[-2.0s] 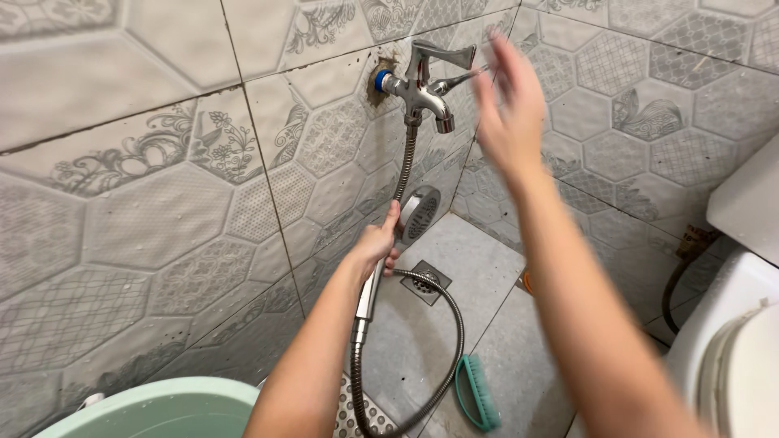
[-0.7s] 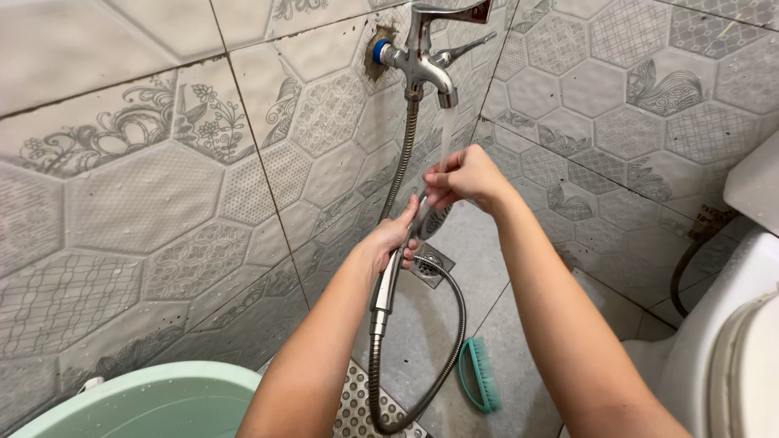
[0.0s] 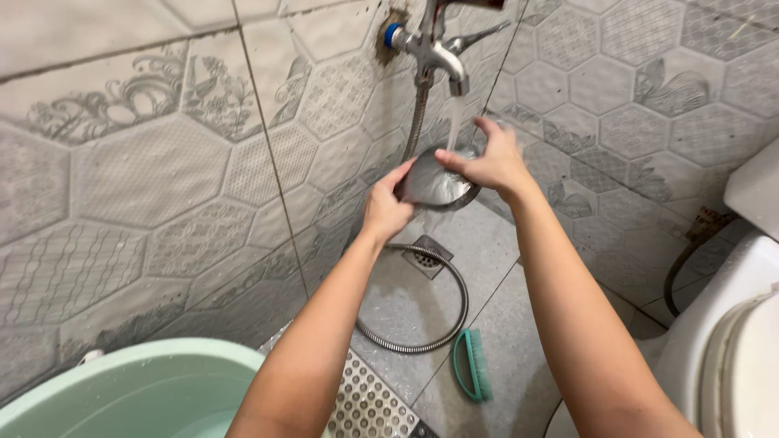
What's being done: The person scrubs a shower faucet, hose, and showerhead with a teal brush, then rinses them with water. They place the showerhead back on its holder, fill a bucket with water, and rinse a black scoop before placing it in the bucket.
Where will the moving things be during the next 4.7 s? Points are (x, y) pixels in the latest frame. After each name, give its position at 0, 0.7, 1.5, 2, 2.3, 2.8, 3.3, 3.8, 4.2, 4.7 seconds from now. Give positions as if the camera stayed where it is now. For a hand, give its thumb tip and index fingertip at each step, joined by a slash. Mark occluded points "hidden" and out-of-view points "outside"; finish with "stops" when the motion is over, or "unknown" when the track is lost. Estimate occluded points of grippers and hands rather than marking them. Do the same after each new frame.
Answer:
chrome handheld showerhead: (433, 181) (547, 123) (534, 138) (507, 110) (459, 181) (474, 224) (484, 164) (524, 97) (494, 86) (521, 86)
flexible metal shower hose: (426, 348) (424, 325) (429, 328) (441, 341) (476, 341) (497, 261) (515, 295) (480, 330) (458, 339) (407, 256)
left hand: (417, 204)/(412, 160) (431, 191)/(420, 208) (432, 171)/(428, 174) (461, 251)/(445, 256) (429, 241)/(432, 249) (439, 187)/(410, 176) (412, 150)/(392, 130) (431, 211)/(453, 227) (444, 212)/(431, 236) (409, 287)/(394, 277)
right hand: (441, 154)/(443, 149) (623, 93)/(594, 97) (454, 147)/(469, 134) (477, 135)/(482, 159) (478, 237)/(496, 228) (532, 247)/(526, 229) (535, 235)/(537, 224) (476, 152)/(485, 155) (450, 117)/(450, 129) (457, 135)/(476, 124)

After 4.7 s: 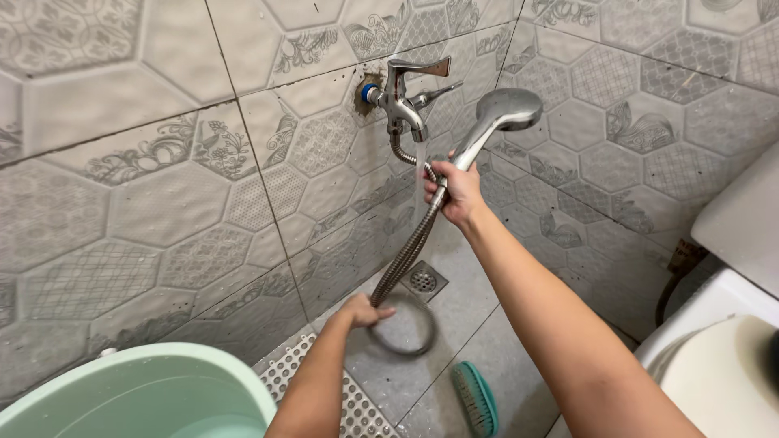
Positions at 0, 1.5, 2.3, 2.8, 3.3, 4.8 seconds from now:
chrome handheld showerhead: (487, 128) (468, 198) (533, 144) outside outside (387, 156)
flexible metal shower hose: (396, 274) (422, 211) (390, 297) (547, 346) (593, 306) (464, 189)
flat chrome faucet lever: (421, 67) (421, 67) (421, 67) (421, 67) hidden (437, 220)
left hand: (400, 303)/(387, 295) (409, 187)/(428, 177) (352, 282)/(369, 271) (414, 213)/(416, 211) outside/(509, 26) (408, 183)/(409, 202)
right hand: (434, 168)/(452, 159) (432, 214)/(432, 218) (497, 164)/(496, 193) outside/(481, 63) (523, 76)/(467, 141) (442, 243)/(434, 220)

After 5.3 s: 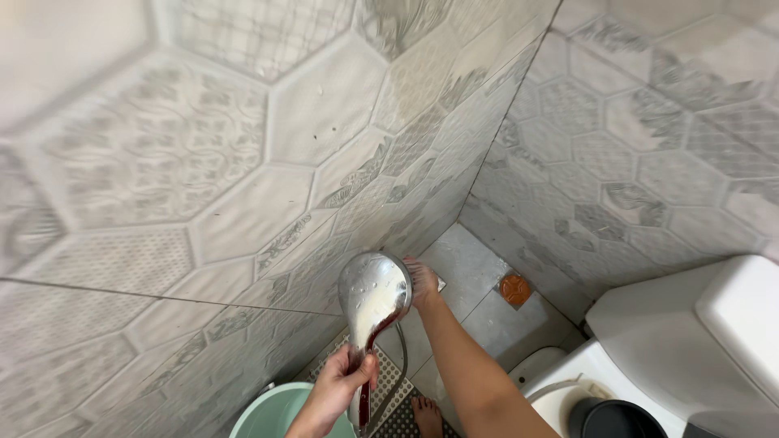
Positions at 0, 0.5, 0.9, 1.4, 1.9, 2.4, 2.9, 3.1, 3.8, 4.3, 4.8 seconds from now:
chrome handheld showerhead: (369, 316) (425, 327) (483, 337) (562, 371) (568, 377) (453, 303) outside outside outside (447, 416) (690, 343)
flexible metal shower hose: (403, 371) (378, 332) (354, 395) (352, 431) (379, 423) outside outside outside outside outside outside
flat chrome faucet lever: (404, 261) (394, 253) (384, 246) stops
left hand: (374, 354)/(373, 365) (421, 377)/(413, 373) (467, 391)/(452, 383) (545, 414)/(520, 408) (542, 427)/(522, 386) (451, 352)/(449, 314) (101, 293)/(133, 299) (2, 350)/(9, 371) outside (385, 347)/(421, 363) outside/(598, 383)
right hand: (410, 257)/(400, 254) (453, 261)/(419, 242) (515, 264)/(484, 249) (573, 279)/(547, 250) (645, 352)/(577, 293) (403, 390)/(409, 348) outside outside outside outside outside/(763, 289)

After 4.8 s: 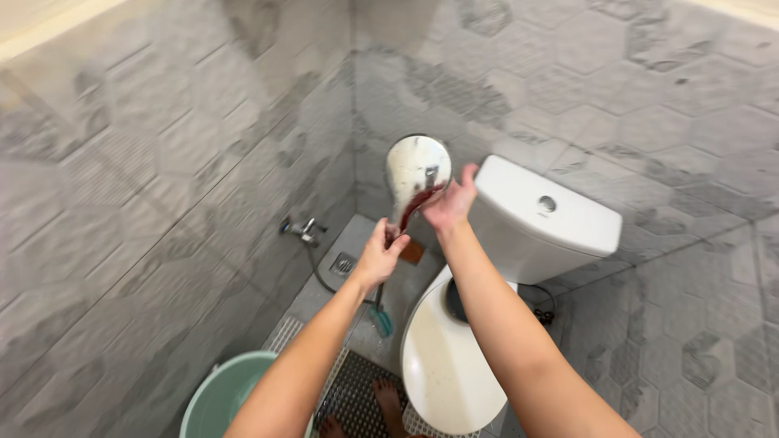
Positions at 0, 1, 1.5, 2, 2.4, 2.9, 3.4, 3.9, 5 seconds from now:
chrome handheld showerhead: (413, 189) (667, 243) (556, 246) (493, 267) (476, 284) (429, 277) (390, 261) (394, 263) (367, 227)
flexible metal shower hose: (335, 292) (425, 256) (406, 245) (389, 265) (388, 268) (373, 284) (355, 261) (357, 264) (333, 258)
left hand: (409, 237)/(396, 227) (614, 260)/(613, 243) (525, 261)/(520, 258) (478, 285)/(461, 278) (463, 305)/(452, 305) (422, 320)/(423, 307) (346, 230)/(350, 236) (325, 241)/(322, 230) (355, 268)/(351, 268)
right hand: (467, 164)/(427, 158) (704, 216)/(687, 200) (569, 226)/(551, 222) (508, 268)/(496, 265) (477, 277)/(465, 273) (442, 271)/(428, 288) (401, 261)/(396, 275) (405, 262)/(397, 275) (363, 241)/(357, 225)

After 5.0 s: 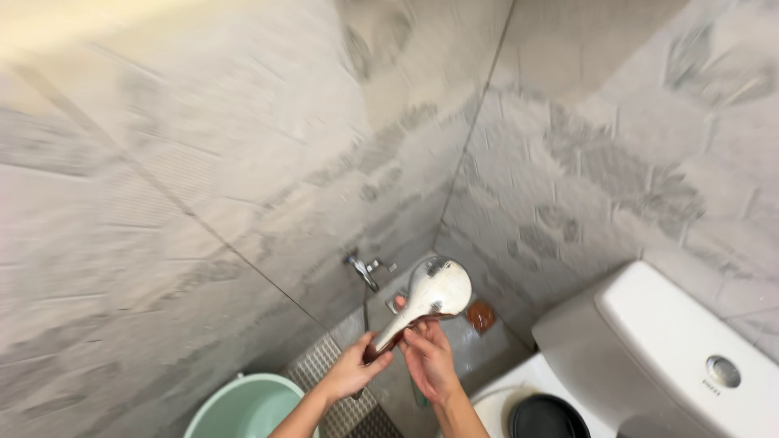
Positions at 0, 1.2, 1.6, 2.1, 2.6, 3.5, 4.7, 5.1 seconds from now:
chrome handheld showerhead: (424, 301) (319, 6) outside hidden hidden hidden hidden hidden
flexible metal shower hose: (366, 322) (260, 350) (256, 314) (178, 147) outside hidden (298, 275) (298, 275)
left hand: (387, 352)/(383, 343) (238, 154)/(234, 143) (246, 81)/(245, 71) unknown
right hand: (409, 332)/(411, 301) (219, 91)/(217, 86) (185, 211)/(178, 211) outside unknown

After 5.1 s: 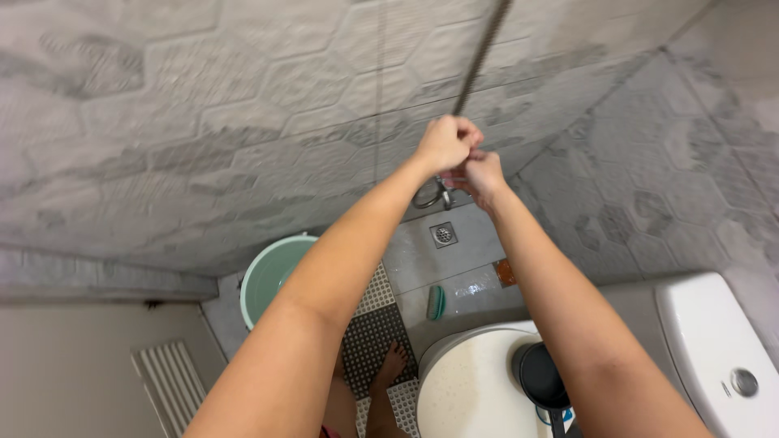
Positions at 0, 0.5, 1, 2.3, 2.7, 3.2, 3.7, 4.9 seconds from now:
mint green plastic bucket: (278, 280) (278, 280) (254, 233) (362, 244) (383, 213) (396, 212) (474, 220) (366, 223)
left hand: (473, 138)/(474, 138) (310, 281)/(306, 286) (259, 299)/(239, 287) (442, 294)/(434, 289) (410, 267)/(408, 260) (406, 264)/(405, 252) (448, 265)/(460, 254) (411, 292)/(409, 287)
right hand: (462, 157)/(451, 159) (395, 248)/(391, 256) (358, 275)/(372, 262) (422, 252)/(424, 261) (437, 327)/(425, 340) (435, 301)/(430, 298) (471, 313)/(479, 309) (448, 291)/(440, 297)

